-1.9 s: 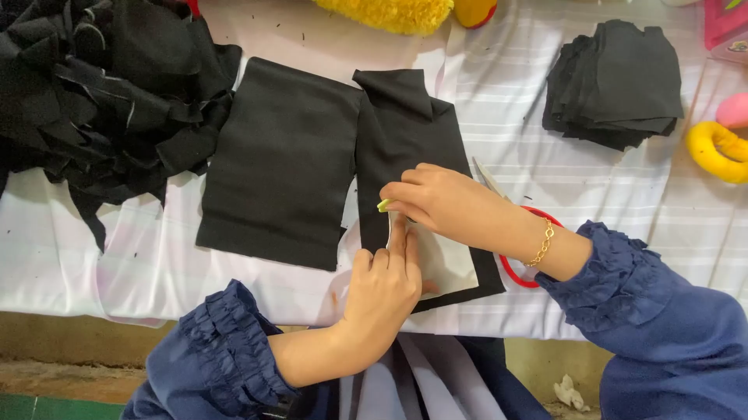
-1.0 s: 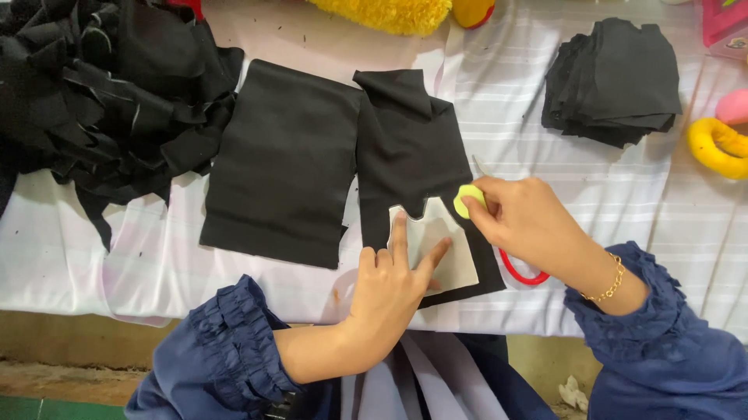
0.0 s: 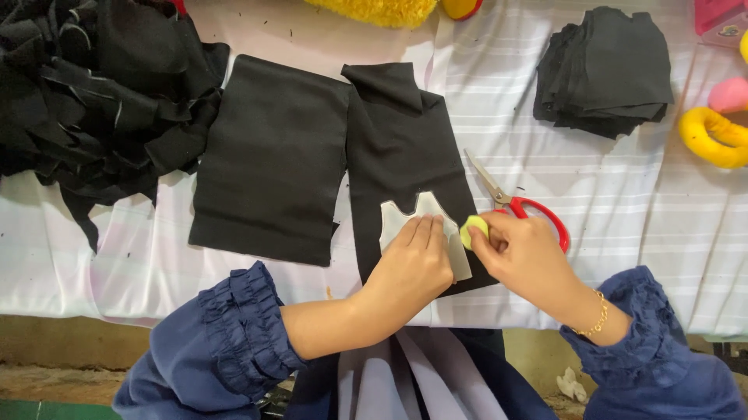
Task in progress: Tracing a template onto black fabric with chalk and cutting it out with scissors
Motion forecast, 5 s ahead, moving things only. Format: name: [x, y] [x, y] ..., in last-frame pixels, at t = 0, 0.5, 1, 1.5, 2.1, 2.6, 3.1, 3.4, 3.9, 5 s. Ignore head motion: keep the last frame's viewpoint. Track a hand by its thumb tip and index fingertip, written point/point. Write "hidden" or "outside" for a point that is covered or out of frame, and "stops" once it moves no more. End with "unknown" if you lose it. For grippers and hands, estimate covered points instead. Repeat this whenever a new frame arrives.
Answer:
yellow-green tailor's chalk: [473, 231] [485, 259] [412, 306] [398, 303] [460, 291] [424, 294] [474, 281] [494, 263] [487, 266] [474, 255]
left hand: [446, 282]/[437, 238] [440, 268]/[438, 235] [393, 261]/[420, 244] [394, 273]/[421, 244] [396, 260]/[416, 257] [405, 272]/[443, 256] [387, 280]/[447, 253] [386, 283]/[456, 254] [391, 283]/[454, 255] [436, 293]/[444, 261]
right hand: [473, 231]/[474, 229] [486, 264]/[484, 258] [432, 310]/[417, 300] [418, 309]/[407, 301] [479, 300]/[468, 285] [440, 306]/[432, 298] [495, 289]/[482, 277] [495, 262]/[493, 252] [485, 265]/[483, 259] [467, 257]/[478, 263]

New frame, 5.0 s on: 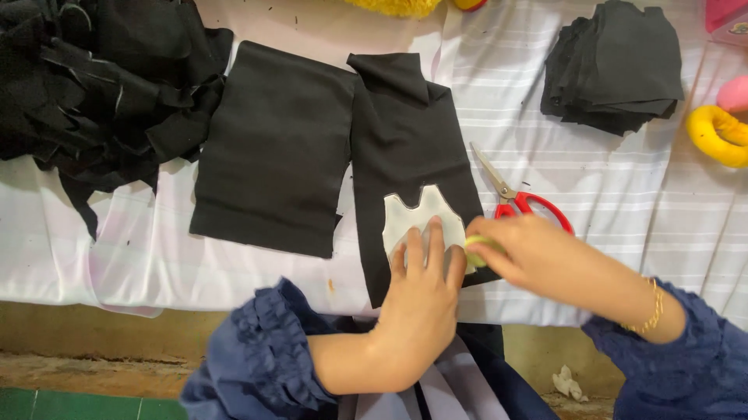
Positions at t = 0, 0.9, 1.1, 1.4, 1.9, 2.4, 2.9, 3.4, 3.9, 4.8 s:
yellow-green tailor's chalk: [478, 249] [385, 200] [385, 203] [386, 206] [384, 234] [382, 236] [386, 255] [386, 289] [384, 296] [458, 214]
left hand: [439, 286]/[448, 254] [447, 262]/[423, 222] [447, 259]/[422, 226] [449, 259]/[420, 222] [432, 275]/[427, 244] [431, 278]/[425, 232] [434, 283]/[434, 261] [424, 284]/[426, 265] [417, 287]/[420, 273] [431, 254]/[427, 227]
right hand: [471, 250]/[481, 256] [436, 182]/[389, 195] [429, 182]/[391, 197] [426, 184]/[393, 201] [410, 210]/[413, 235] [411, 208]/[389, 228] [415, 236]/[420, 254] [397, 259]/[414, 214] [399, 272]/[392, 301] [445, 221]/[446, 222]

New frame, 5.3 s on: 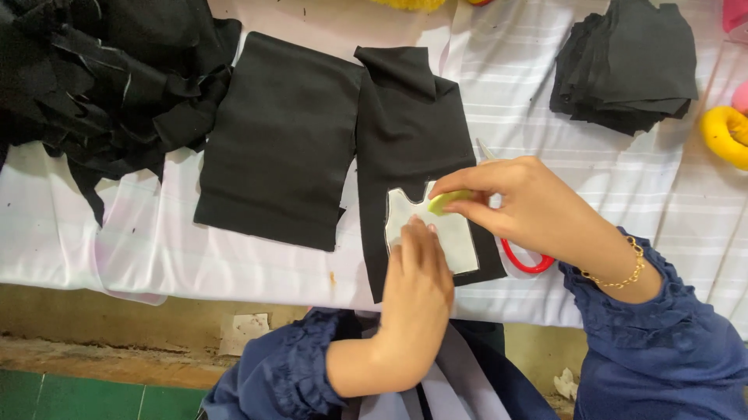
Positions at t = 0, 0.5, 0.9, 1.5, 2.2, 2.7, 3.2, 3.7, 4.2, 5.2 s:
yellow-green tailor's chalk: [449, 202] [395, 256] [395, 288] [388, 301] [446, 209] [540, 89] [486, 142] [491, 245] [492, 253] [483, 264]
white bodice-shaped template: [431, 232] [431, 232] [431, 232] [431, 232] [433, 232] [525, 72] [516, 85] stops
left hand: [432, 274]/[433, 228] [423, 286]/[433, 286] [429, 282]/[451, 281] [434, 291]/[440, 265] [445, 273]/[443, 230] [376, 229]/[393, 213] [374, 253]/[382, 241] [413, 275]/[407, 231] [415, 282]/[408, 229] [413, 282]/[406, 230]
right hand: [442, 212]/[431, 196] [410, 243]/[401, 263] [411, 262]/[402, 287] [390, 290]/[384, 307] [439, 197]/[442, 201] [551, 83]/[553, 86] [507, 145]/[510, 134] [481, 237]/[488, 246] [482, 254]/[490, 247] [485, 273]/[480, 261]

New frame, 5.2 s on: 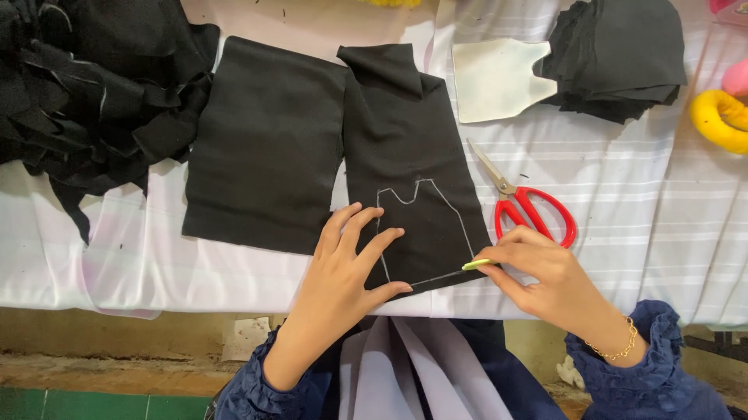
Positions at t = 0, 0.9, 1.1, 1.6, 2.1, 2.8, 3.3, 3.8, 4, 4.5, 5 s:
yellow-green tailor's chalk: [477, 264] [411, 297] [409, 293] [407, 294] [454, 241] [497, 240] [483, 265] [518, 320] [524, 366] [494, 272] [477, 294]
long tapered black fabric piece: [409, 167] [409, 167] [409, 167] [409, 167] [409, 167] [409, 167] [410, 171] [419, 209] [419, 238] [414, 223] [414, 223]
left hand: [408, 285]/[398, 233] [381, 296]/[386, 243] [381, 295]/[386, 242] [380, 293]/[387, 242] [386, 293]/[390, 249] [409, 316]/[421, 276] [416, 310]/[411, 260] [383, 312]/[402, 310] [402, 357]/[423, 359] [431, 289]/[419, 243] [421, 295]/[440, 278]
right hand: [480, 273]/[473, 261] [412, 286]/[408, 297] [411, 279]/[405, 292] [408, 287]/[404, 294] [464, 244]/[453, 239] [499, 248]/[493, 245] [484, 268]/[484, 272] [520, 321]/[510, 324] [525, 367]/[511, 377] [494, 272]/[491, 270] [477, 294]/[476, 296]

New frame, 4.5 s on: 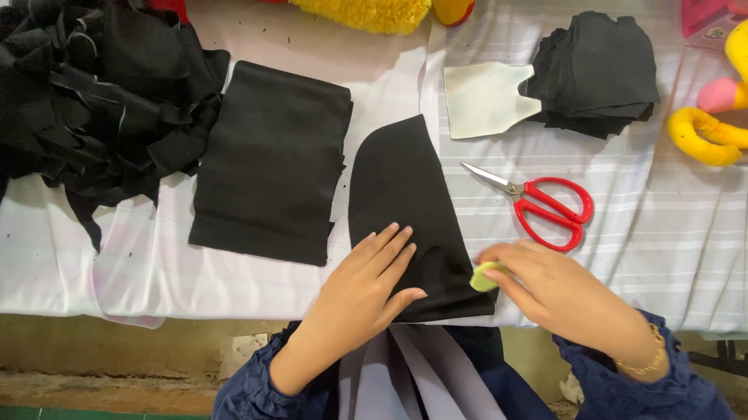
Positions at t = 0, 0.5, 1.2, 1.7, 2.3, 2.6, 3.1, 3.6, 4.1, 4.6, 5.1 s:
yellow-green tailor's chalk: [486, 276] [471, 298] [510, 141] [494, 116] [482, 136] [477, 148] [478, 146] [476, 160] [456, 191] [443, 220] [438, 227]
white bodice-shaped template: [490, 100] [490, 100] [490, 100] [483, 86] [455, 102] [446, 114] [445, 118] [432, 152] [419, 198] [414, 229] [413, 242]
long tapered black fabric piece: [409, 230] [409, 230] [414, 230] [415, 230] [417, 234] [416, 233] [416, 232] [411, 231] [418, 254] stops
left hand: [425, 292]/[414, 249] [416, 297]/[434, 281] [421, 247]/[391, 182] [415, 240]/[400, 189] [406, 233]/[398, 208] [412, 232]/[397, 189] [421, 235]/[393, 175] [436, 301]/[432, 257] [450, 338]/[443, 361] [402, 299]/[406, 302] [399, 268]/[392, 231]
right hand: [486, 276]/[484, 275] [470, 298]/[470, 300] [515, 130]/[513, 139] [507, 108]/[502, 107] [496, 130]/[488, 127] [492, 142]/[483, 139] [492, 138]/[482, 135] [485, 147]/[478, 150] [461, 179]/[456, 185] [441, 209]/[438, 220] [439, 219]/[441, 228]

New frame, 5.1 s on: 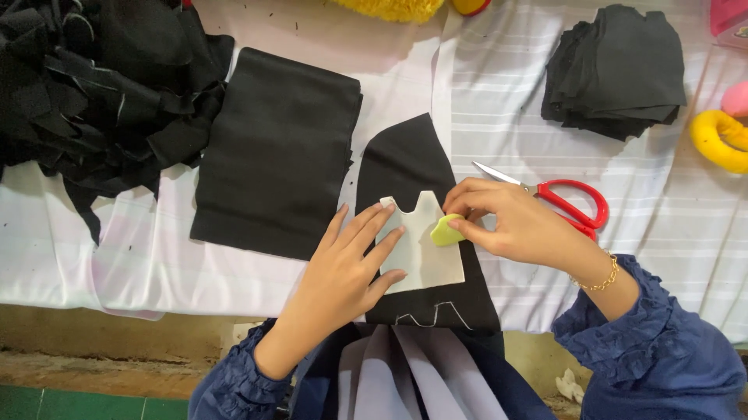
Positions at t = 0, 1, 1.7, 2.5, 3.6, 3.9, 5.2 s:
yellow-green tailor's chalk: [448, 230] [448, 216] [454, 185] [444, 202] [448, 185] [445, 184] [427, 184]
left hand: [406, 271]/[400, 233] [405, 275]/[400, 237] [437, 283]/[426, 236] [421, 254]/[430, 230] [437, 283]/[438, 231] [438, 281]/[440, 228] [439, 281]/[439, 224]
right hand: [449, 222]/[450, 231] [457, 208]/[452, 212] [461, 177]/[451, 176] [452, 191]/[442, 188] [447, 173]/[451, 183] [444, 177]/[448, 183] [429, 187]/[426, 179]

